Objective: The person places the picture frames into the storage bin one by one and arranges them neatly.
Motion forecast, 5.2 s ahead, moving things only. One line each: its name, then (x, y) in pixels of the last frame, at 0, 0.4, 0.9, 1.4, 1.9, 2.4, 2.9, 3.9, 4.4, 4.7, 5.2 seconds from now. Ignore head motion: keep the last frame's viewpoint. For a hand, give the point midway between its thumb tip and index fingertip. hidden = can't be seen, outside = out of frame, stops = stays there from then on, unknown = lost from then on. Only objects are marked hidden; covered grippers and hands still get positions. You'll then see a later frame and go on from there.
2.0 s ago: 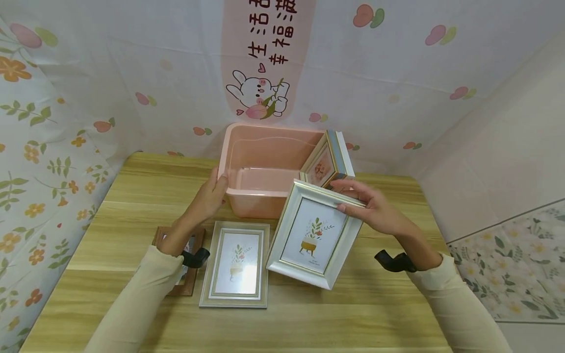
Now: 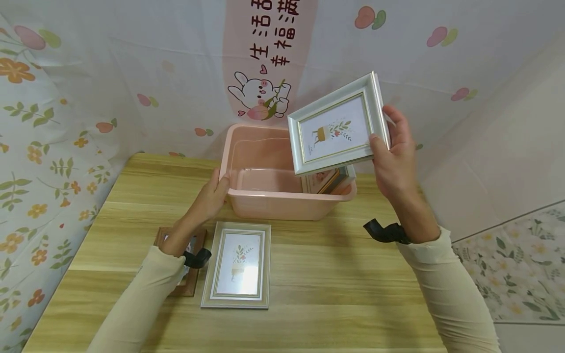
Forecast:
white picture frame with gold trim: (335, 128) (335, 129) (329, 144) (325, 151) (322, 155) (319, 159) (317, 161) (313, 167) stops
right hand: (381, 119) (373, 119) (358, 130) (349, 138) (343, 142) (338, 144) (335, 147) (329, 156) (328, 156) (328, 157) (333, 156)

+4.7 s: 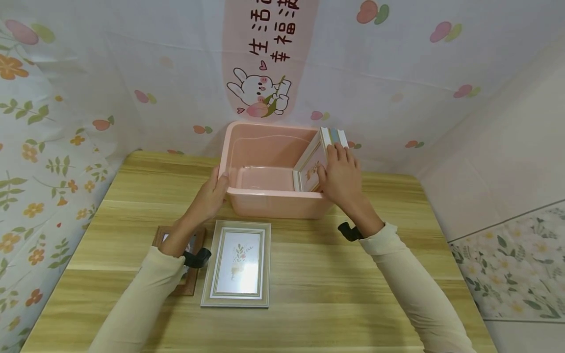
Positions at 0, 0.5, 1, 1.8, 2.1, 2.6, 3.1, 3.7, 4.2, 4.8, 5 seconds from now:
right hand: (328, 155) (333, 154) (330, 156) (317, 165) (310, 171) (296, 182) (286, 194) (271, 208) (265, 219) (263, 224) (261, 226)

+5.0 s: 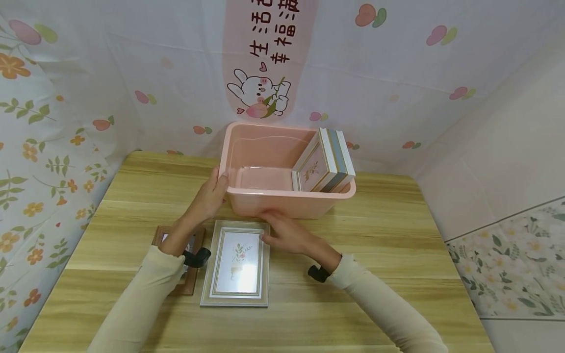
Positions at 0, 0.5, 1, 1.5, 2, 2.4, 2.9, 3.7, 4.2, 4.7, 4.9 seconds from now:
beige picture frame: (237, 263) (237, 262) (235, 266) (235, 268) (237, 270) (242, 267) (251, 263) (262, 252) (269, 242) (278, 218) (282, 210)
right hand: (261, 226) (259, 232) (260, 234) (261, 234) (258, 234) (259, 233) (265, 229) (274, 221) (283, 208) (297, 186) (303, 177)

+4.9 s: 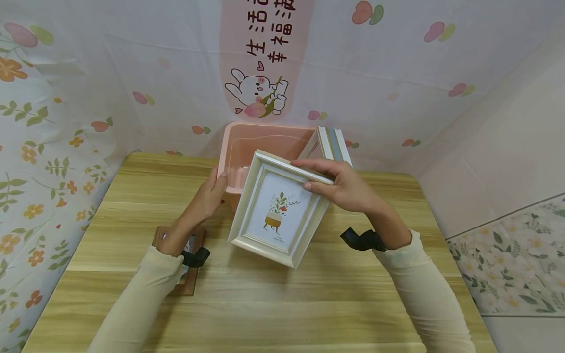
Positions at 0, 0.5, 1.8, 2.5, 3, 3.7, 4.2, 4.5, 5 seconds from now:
beige picture frame: (279, 210) (287, 185) (301, 128) (305, 130) (306, 139) (308, 148) (309, 151) (310, 154) (307, 157)
right hand: (301, 176) (316, 150) (339, 107) (338, 111) (333, 123) (332, 131) (331, 136) (329, 138) (325, 139)

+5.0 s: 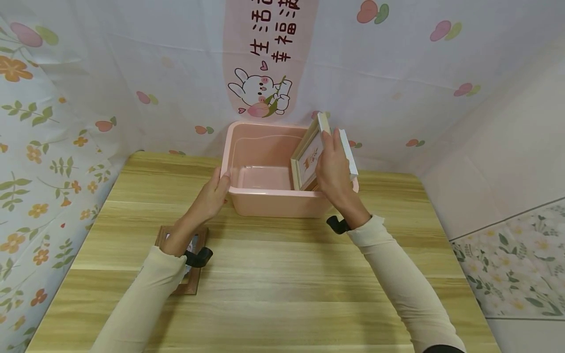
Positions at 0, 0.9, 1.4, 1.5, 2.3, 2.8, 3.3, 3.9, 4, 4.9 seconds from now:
left hand: (231, 168) (231, 167) (231, 169) (232, 170) (231, 169) (230, 169) (231, 168) (230, 168) (230, 167) (217, 186)
right hand: (328, 139) (319, 146) (318, 150) (318, 150) (318, 152) (320, 153) (337, 161) (340, 167) stops

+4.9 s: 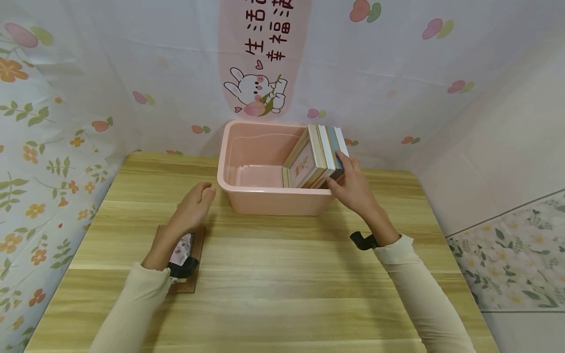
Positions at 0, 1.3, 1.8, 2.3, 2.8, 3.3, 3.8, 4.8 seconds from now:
brown wooden picture frame: (177, 258) (176, 258) (178, 253) (182, 234) (176, 209) (174, 193) (181, 165) (222, 130)
left hand: (214, 185) (195, 238) (195, 232) (198, 212) (192, 187) (190, 175) (197, 150) (239, 117)

